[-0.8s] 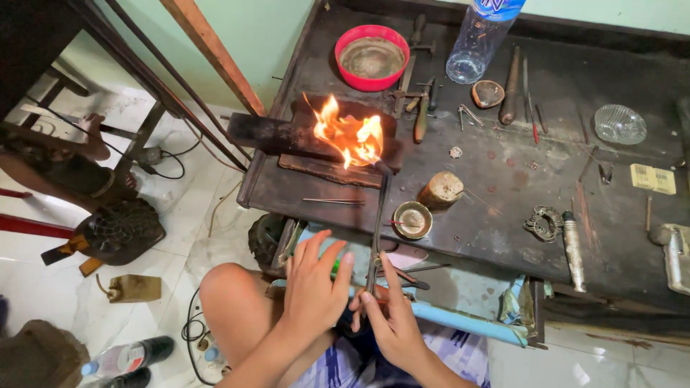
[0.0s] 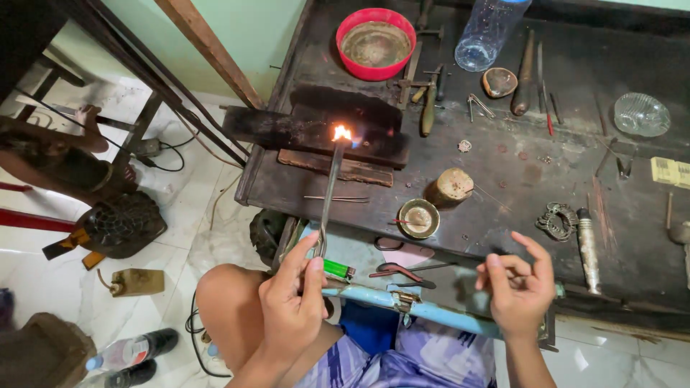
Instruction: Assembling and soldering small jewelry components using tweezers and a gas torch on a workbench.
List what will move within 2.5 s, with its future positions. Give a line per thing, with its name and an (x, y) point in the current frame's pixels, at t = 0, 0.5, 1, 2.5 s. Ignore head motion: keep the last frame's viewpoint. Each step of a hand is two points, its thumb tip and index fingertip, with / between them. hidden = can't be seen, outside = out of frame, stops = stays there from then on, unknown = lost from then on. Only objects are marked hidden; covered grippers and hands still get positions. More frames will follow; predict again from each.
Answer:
metal gas torch: (328, 205) (338, 211) (352, 206) (336, 203)
left hand: (319, 265)/(317, 237) (326, 266)/(323, 242) (333, 263)/(332, 240) (323, 263)/(321, 237)

